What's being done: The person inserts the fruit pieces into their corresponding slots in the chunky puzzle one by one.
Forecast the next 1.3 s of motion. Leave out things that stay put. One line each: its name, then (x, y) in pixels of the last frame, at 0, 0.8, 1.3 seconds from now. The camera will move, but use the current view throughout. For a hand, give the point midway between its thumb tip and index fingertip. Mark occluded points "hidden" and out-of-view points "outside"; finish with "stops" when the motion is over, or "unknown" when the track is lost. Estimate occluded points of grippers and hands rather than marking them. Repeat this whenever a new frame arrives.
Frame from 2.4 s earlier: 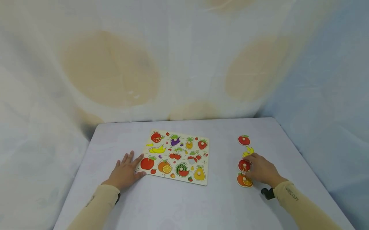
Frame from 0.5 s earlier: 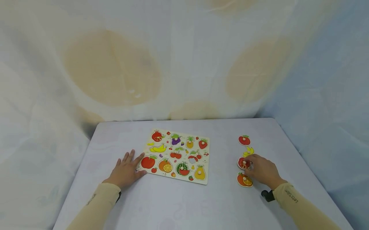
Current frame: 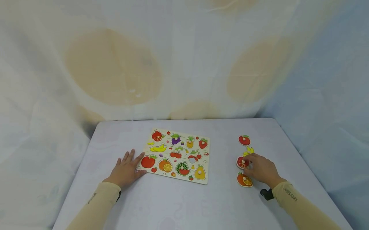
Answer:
red pomegranate puzzle piece: (243, 162) (219, 148) hidden
right hand: (244, 166) (221, 151) unknown

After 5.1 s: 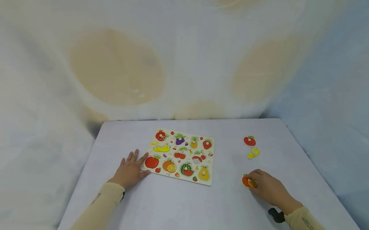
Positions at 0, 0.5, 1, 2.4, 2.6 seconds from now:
orange fruit puzzle piece: (250, 181) (249, 178) (249, 178) (215, 162) hidden
right hand: (249, 185) (247, 181) (247, 179) (215, 165) unknown

